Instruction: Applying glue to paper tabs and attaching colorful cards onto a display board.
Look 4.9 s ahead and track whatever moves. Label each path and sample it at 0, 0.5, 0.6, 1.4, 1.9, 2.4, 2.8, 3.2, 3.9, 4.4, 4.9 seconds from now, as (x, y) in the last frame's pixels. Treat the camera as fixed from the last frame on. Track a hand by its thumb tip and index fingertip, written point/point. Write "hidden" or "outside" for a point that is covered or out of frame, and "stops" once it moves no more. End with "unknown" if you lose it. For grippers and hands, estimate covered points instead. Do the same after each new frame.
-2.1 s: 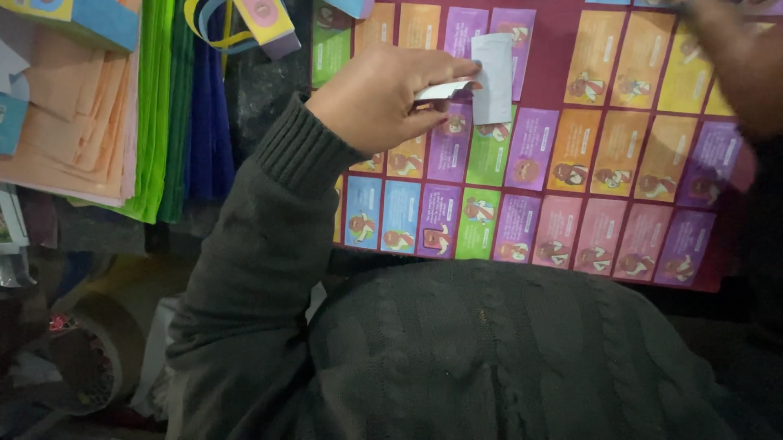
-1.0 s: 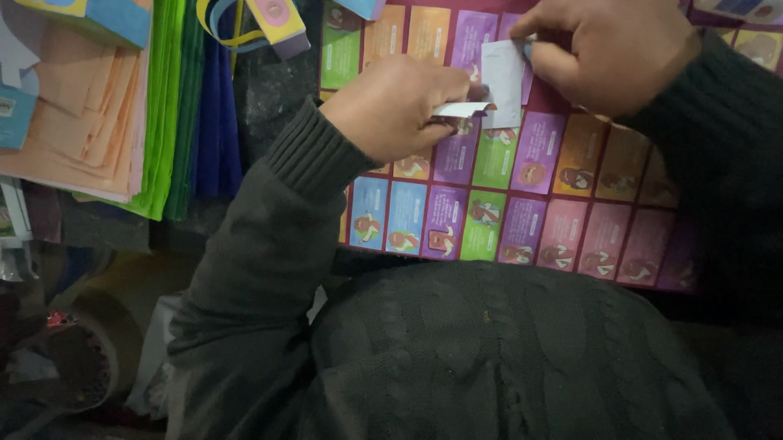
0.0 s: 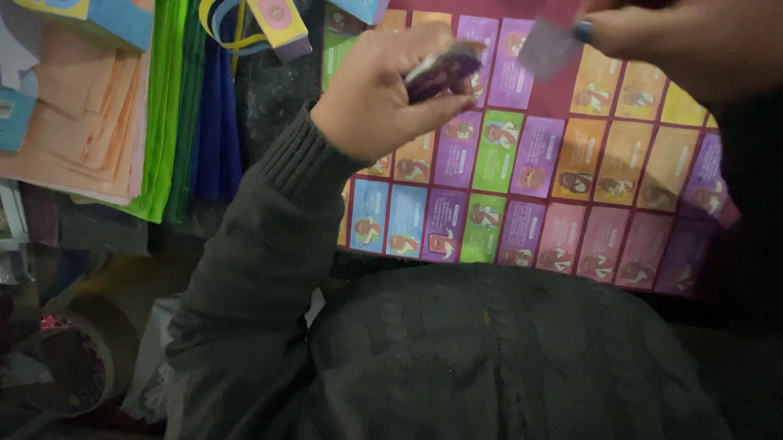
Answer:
stack of colorful cards: (443, 73) (455, 69) (460, 73) (467, 84) (470, 89) (509, 197) (514, 191) stops
purple illustrated card: (548, 44) (547, 95) (541, 100) (548, 75) (561, 72) (578, 65) stops
left hand: (466, 112)/(455, 95) (490, 105)/(487, 103) (497, 112)/(481, 115) (500, 116)/(495, 108) (498, 112)/(507, 78) (493, 189)/(490, 169) (512, 202)/(491, 160) stops
right hand: (630, 76)/(630, 73) (585, 152)/(560, 143) (583, 158)/(557, 147) (609, 114)/(607, 96) (586, 80)/(592, 85) (588, 78)/(594, 82) (584, 79)/(585, 83) (581, 78)/(582, 83) (577, 79)/(587, 79) (578, 79)/(588, 82) (566, 102)/(572, 51)

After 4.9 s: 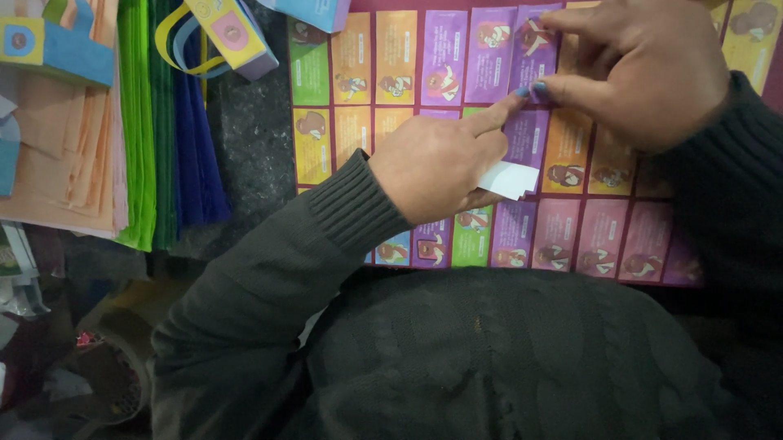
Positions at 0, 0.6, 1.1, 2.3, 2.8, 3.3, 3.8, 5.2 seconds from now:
stack of colorful cards: (507, 180) (504, 179) (504, 179) (498, 179) (475, 217) (488, 176) (482, 171) (487, 185)
left hand: (503, 186)/(476, 153) (502, 187)/(476, 154) (500, 189)/(475, 154) (490, 186)/(474, 153) (478, 216)/(469, 182) (454, 166)/(447, 149) (461, 180)/(452, 145) (465, 189)/(449, 163)
right hand: (550, 81)/(552, 24) (546, 88)/(551, 17) (550, 86)/(557, 21) (605, 43)/(591, 11) (580, 59)/(554, 29) (526, 108)/(491, 43) (561, 86)/(521, 23) (591, 86)/(564, 60)

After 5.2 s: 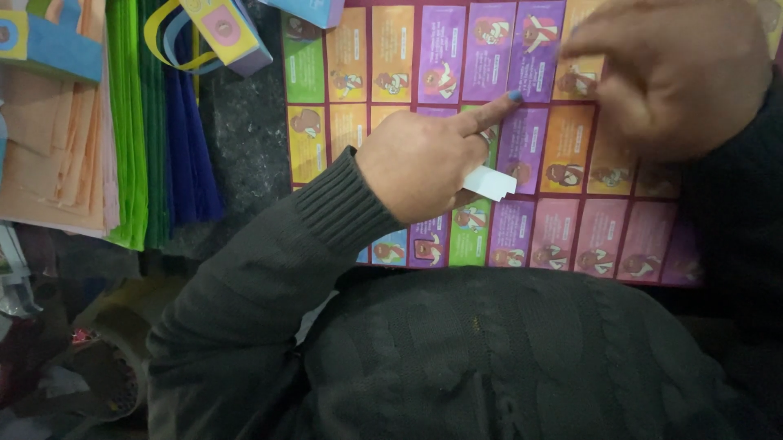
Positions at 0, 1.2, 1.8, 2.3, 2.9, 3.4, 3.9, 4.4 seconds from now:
stack of colorful cards: (488, 183) (480, 180) (449, 100) (456, 90) (447, 80) (500, 167) (500, 173) (501, 175)
purple illustrated card: hidden hidden hidden (466, 95) (555, 52) (516, 73) stops
left hand: (466, 187)/(450, 161) (482, 185)/(453, 154) (474, 125)/(478, 108) (469, 107)/(494, 109) (474, 111)/(481, 113) (479, 162)/(511, 121) (477, 161)/(492, 136) (481, 173)/(486, 147)
right hand: (594, 83)/(567, 56) (580, 77)/(567, 62) (569, 120)/(558, 96) (581, 84)/(563, 58) (608, 75)/(609, 77) (661, 55)/(660, 43) (755, 27)/(761, 11) (618, 42)/(632, 9)

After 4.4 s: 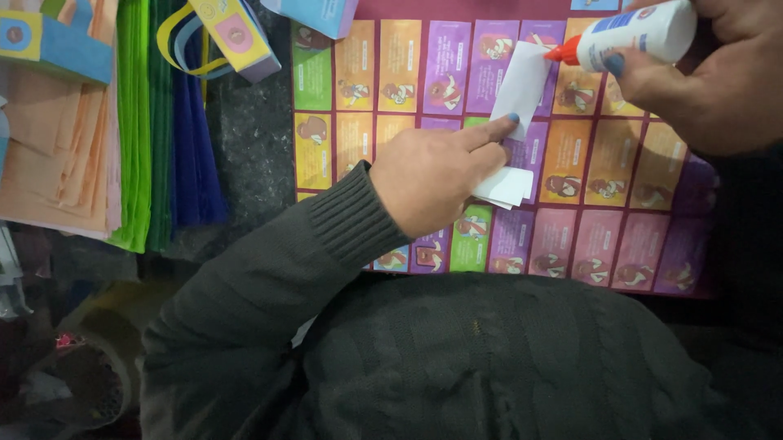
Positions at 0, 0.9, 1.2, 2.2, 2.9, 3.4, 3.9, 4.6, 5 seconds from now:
stack of colorful cards: (503, 187) (503, 184) (503, 186) (501, 185) (473, 118) (472, 113) (469, 107) (480, 152) (496, 186)
purple illustrated card: (520, 89) (520, 89) (520, 89) (523, 91) (523, 88) (524, 89) (520, 89) (529, 76) (529, 76)
white glue bottle with red nozzle: (630, 37) (599, 35) (605, 40) (577, 74) (601, 87) (583, 89) (602, 61) (595, 64) (591, 75)
left hand: (484, 185)/(489, 159) (480, 174)/(493, 159) (480, 177)/(493, 158) (483, 178)/(483, 162) (480, 130)/(482, 98) (478, 126)/(481, 91) (473, 125)/(481, 90) (474, 150)/(486, 121) (487, 193)/(503, 151)
right hand: (619, 63)/(633, 33) (595, 64)/(603, 51) (588, 62)/(605, 47) (575, 93)/(589, 61) (592, 117)/(595, 82) (574, 123)/(579, 87) (599, 89)/(613, 67) (582, 101)/(587, 58) (580, 98)/(587, 67)

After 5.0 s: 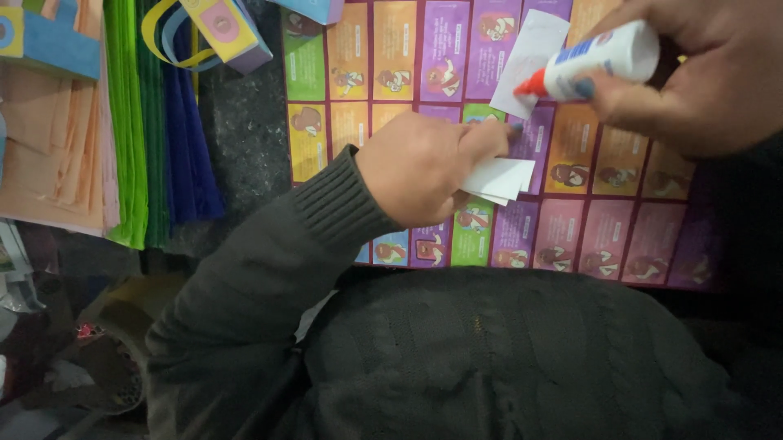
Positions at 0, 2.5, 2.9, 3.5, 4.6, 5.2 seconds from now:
stack of colorful cards: (497, 180) (477, 147) (468, 113) (479, 113) (443, 80) (456, 88)
purple illustrated card: (530, 64) (521, 84) (527, 86) (522, 86) (546, 113) (517, 110)
left hand: (488, 187)/(503, 143) (471, 148)/(484, 116) (484, 129)/(479, 90) (476, 128)/(479, 87) (466, 106)/(473, 106) (488, 123)/(475, 138)

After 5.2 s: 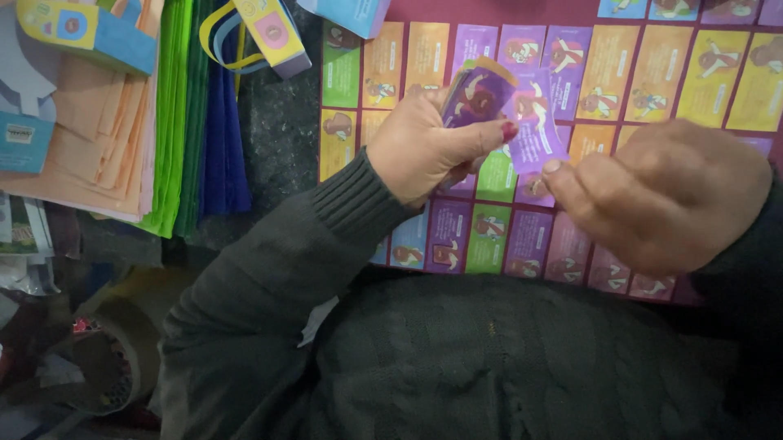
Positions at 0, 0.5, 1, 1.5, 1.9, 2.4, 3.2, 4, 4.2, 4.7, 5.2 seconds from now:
stack of colorful cards: (477, 98) (476, 130) (484, 117) (512, 171) (557, 111) (554, 104) (558, 102) stops
purple illustrated card: (532, 122) (537, 126) (594, 36) (570, 5) outside outside outside stops
left hand: (505, 132)/(492, 145) (507, 144)/(497, 146) (511, 128)/(501, 124) (495, 167)/(498, 141) (518, 104)/(528, 78) (541, 118)/(526, 67) (557, 119)/(535, 65) (548, 113)/(533, 59) (550, 113)/(536, 59) stops
right hand: (588, 194)/(557, 173) (575, 127)/(576, 121) (637, 31)/(631, 46) (629, 12)/(625, 2) (630, 3)/outside outside unknown

